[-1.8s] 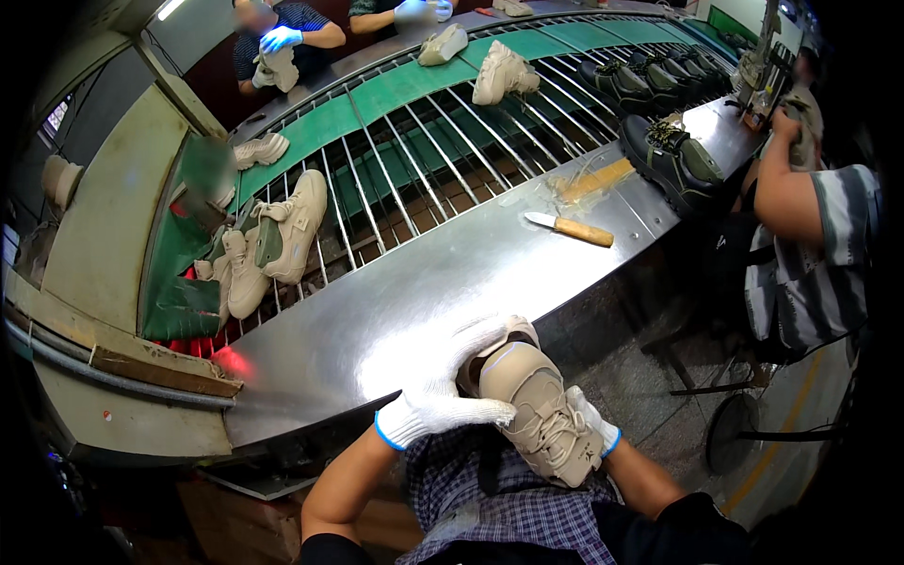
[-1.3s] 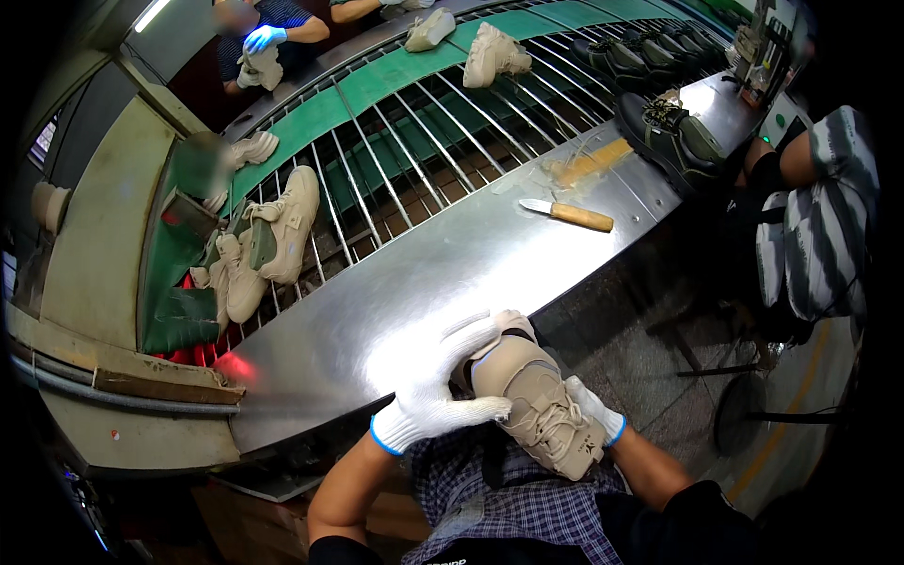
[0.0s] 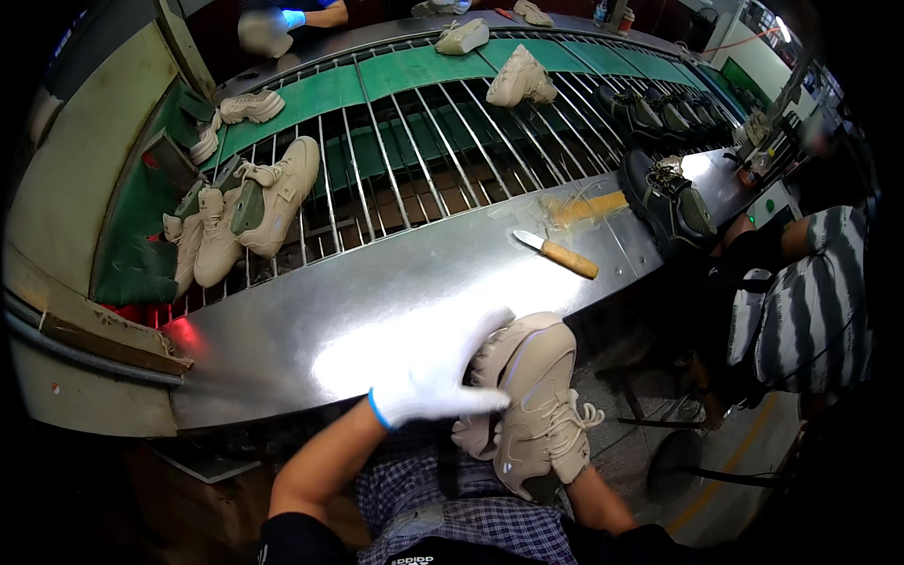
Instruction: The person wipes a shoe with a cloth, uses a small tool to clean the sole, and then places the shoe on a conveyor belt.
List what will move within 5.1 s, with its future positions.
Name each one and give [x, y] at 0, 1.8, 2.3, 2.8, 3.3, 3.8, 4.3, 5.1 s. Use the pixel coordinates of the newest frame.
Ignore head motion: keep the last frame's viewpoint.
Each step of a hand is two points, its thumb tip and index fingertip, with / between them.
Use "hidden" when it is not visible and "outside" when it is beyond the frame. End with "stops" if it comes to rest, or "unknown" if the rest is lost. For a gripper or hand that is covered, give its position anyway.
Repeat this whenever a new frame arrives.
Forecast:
beige sneaker: [530, 403] [513, 428] [483, 416] [461, 441] [423, 486] [424, 472] [423, 472] [421, 485]
left hand: [503, 399]/[500, 313] [463, 440]/[460, 392] [420, 445]/[427, 408] [403, 424]/[403, 355] [391, 451]/[376, 383] [402, 456]/[390, 385] [398, 442]/[390, 383] [398, 394]/[397, 390]
right hand: [560, 390]/[511, 389] [524, 421]/[486, 419] [510, 398]/[470, 398] [493, 406]/[454, 411] [502, 519]/[486, 480] [446, 440]/[416, 417] [408, 394]/[403, 373] [444, 457]/[430, 400]

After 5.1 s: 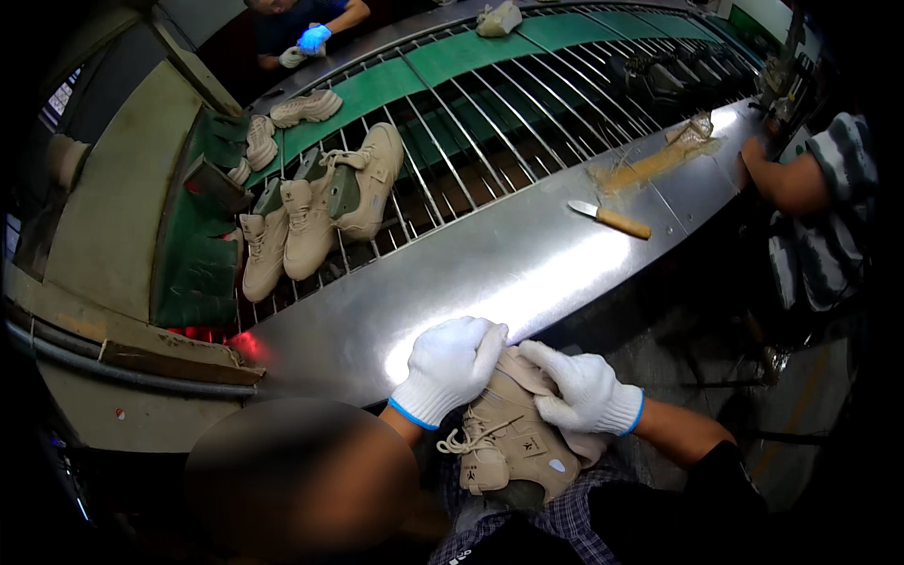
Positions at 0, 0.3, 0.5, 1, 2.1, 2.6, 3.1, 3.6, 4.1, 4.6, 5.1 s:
beige sneaker: [520, 428] [519, 432] [511, 435] [504, 432] [531, 431] [519, 426] [481, 421] [502, 419] [501, 413] [505, 420] [504, 433]
left hand: [497, 333]/[493, 334] [501, 332]/[492, 336] [494, 332]/[489, 334] [415, 326]/[453, 311] [514, 345]/[535, 361] [487, 333]/[499, 347] [522, 475]/[506, 437] [531, 463]/[476, 429] [532, 460]/[474, 431] [532, 470]/[476, 430] [527, 485]/[463, 413]
right hand: [541, 398]/[525, 340] [545, 410]/[514, 359] [548, 430]/[520, 385] [485, 416]/[464, 341] [580, 440]/[564, 376] [578, 506]/[579, 476] [537, 513]/[538, 489] [529, 474]/[516, 401] [537, 478]/[518, 395] [545, 480]/[520, 404] [535, 478]/[496, 398]

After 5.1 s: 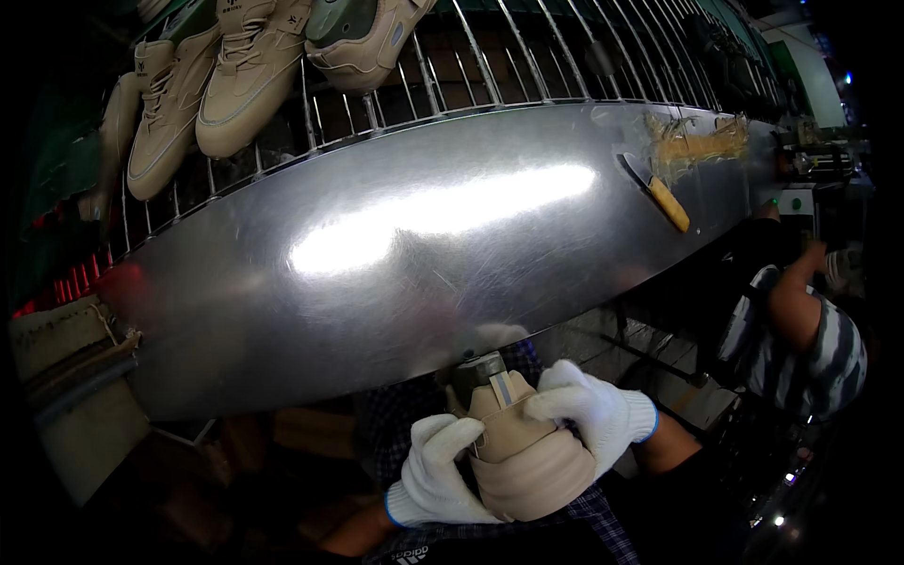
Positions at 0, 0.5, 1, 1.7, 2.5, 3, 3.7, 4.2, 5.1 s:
beige sneaker: [520, 445] [517, 414] [417, 297] [404, 330] [417, 261] [413, 273] [407, 263] [395, 263] [385, 250]
small knife with wooden handle: [658, 195] [658, 195] [658, 195] [672, 213] [447, 268] [510, 316] [438, 310] [457, 360] [444, 334]
left hand: [534, 493]/[474, 424] [503, 481]/[471, 401] [218, 322]/[226, 266] [401, 401]/[347, 400] [434, 319]/[353, 193] [416, 345]/[335, 193] [399, 335]/[316, 197] [391, 334]/[313, 196] [393, 323]/[320, 162]
right hand: [550, 493]/[520, 408] [528, 458]/[516, 361] [513, 250]/[474, 186] [657, 196]/[647, 182] [445, 287]/[445, 244] [484, 307]/[484, 308] [417, 307]/[417, 282] [424, 306]/[430, 324] [401, 299]/[407, 317]

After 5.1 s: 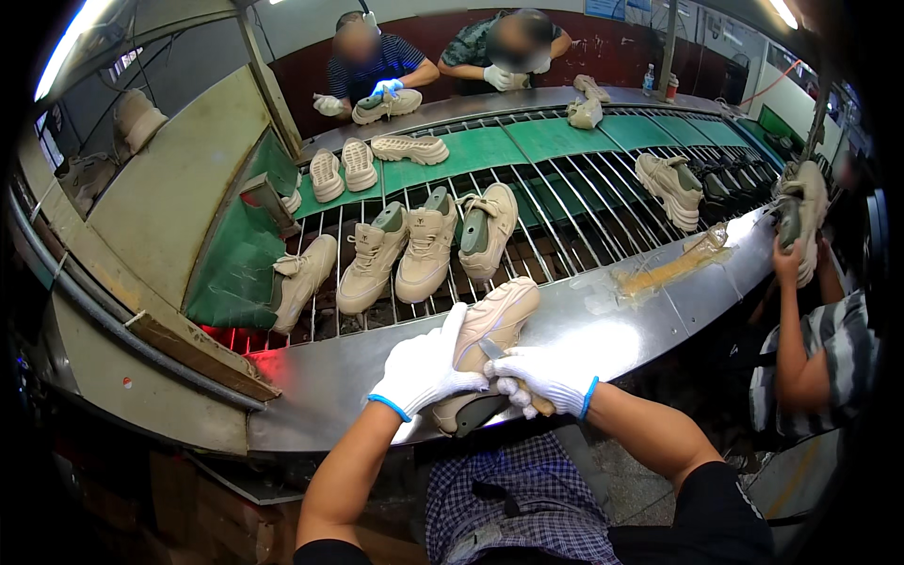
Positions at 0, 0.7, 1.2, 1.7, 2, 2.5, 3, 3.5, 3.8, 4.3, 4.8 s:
beige sneaker: [484, 346] [479, 348] [476, 350] [473, 348] [454, 363] [432, 370] [469, 288] [506, 351] [460, 357] [442, 376] [444, 374]
small knife with wooden handle: [511, 373] [510, 363] [465, 388] [463, 378] [498, 347] [537, 355] [596, 366] [579, 358] [572, 354] [562, 349] [520, 387]
left hand: [486, 385]/[456, 305] [477, 384]/[443, 343] [465, 389]/[441, 338] [463, 385]/[438, 336] [442, 404]/[411, 355] [432, 421]/[386, 396] [472, 341]/[419, 295] [545, 411]/[548, 366] [513, 411]/[516, 381] [422, 381]/[397, 323] [445, 394]/[422, 351]
right hand: [491, 366]/[494, 379] [512, 375]/[522, 357] [472, 398]/[492, 382] [472, 386]/[484, 378] [498, 368]/[519, 350] [493, 347]/[488, 289] [493, 277]/[516, 232] [572, 332]/[581, 302] [526, 347]/[549, 309] [575, 364]/[577, 342] [526, 401]/[533, 376]

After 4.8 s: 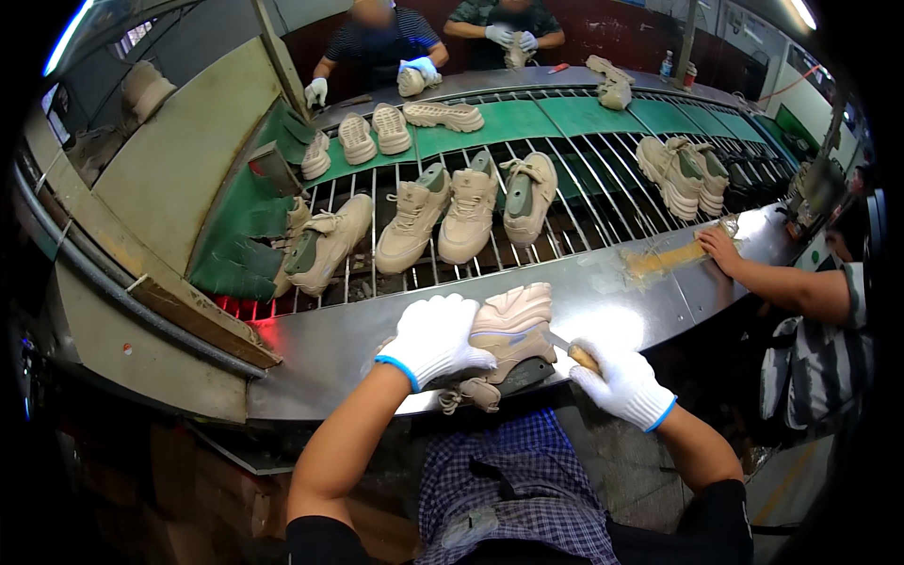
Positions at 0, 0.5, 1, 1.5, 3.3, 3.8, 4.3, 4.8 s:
beige sneaker: [492, 342] [493, 334] [476, 347] [478, 343] [430, 341] [445, 341] [428, 337] [430, 340]
small knife with wooden handle: [579, 355] [545, 335] [536, 337] [504, 336] [530, 318] [518, 332] [543, 332] [576, 331]
left hand: [493, 362]/[468, 316] [490, 353]/[460, 317] [481, 367]/[452, 320] [480, 365]/[447, 325] [493, 349]/[472, 272] [503, 343]/[491, 288] [477, 374]/[481, 306] [472, 402]/[483, 380]
right hand: [575, 371]/[580, 347] [546, 354]/[546, 320] [533, 369]/[519, 336] [513, 365]/[489, 336] [516, 354]/[512, 323] [538, 350]/[530, 325] [510, 372]/[492, 338] [501, 308]/[496, 298]

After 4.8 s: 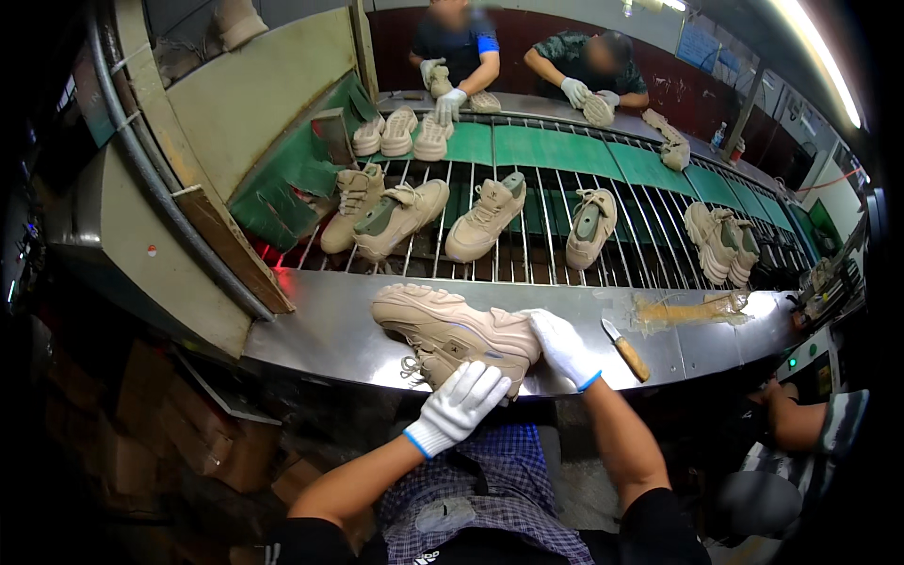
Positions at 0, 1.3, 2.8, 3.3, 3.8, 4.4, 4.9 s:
beige sneaker: [455, 336] [482, 368] [656, 242] [652, 217] stops
left hand: [484, 402]/[503, 382] [487, 445]/[513, 430] [404, 341]/[395, 319] [384, 314]/[377, 300] [388, 314]/[381, 303] [427, 305]/[419, 291] [429, 303]/[422, 292]
right hand: [534, 320]/[530, 310] [505, 341]/[521, 346] [699, 268]/[669, 262] [709, 430]/[779, 430] [457, 297]/[469, 306] [470, 281]/[474, 291] [473, 282]/[477, 288]

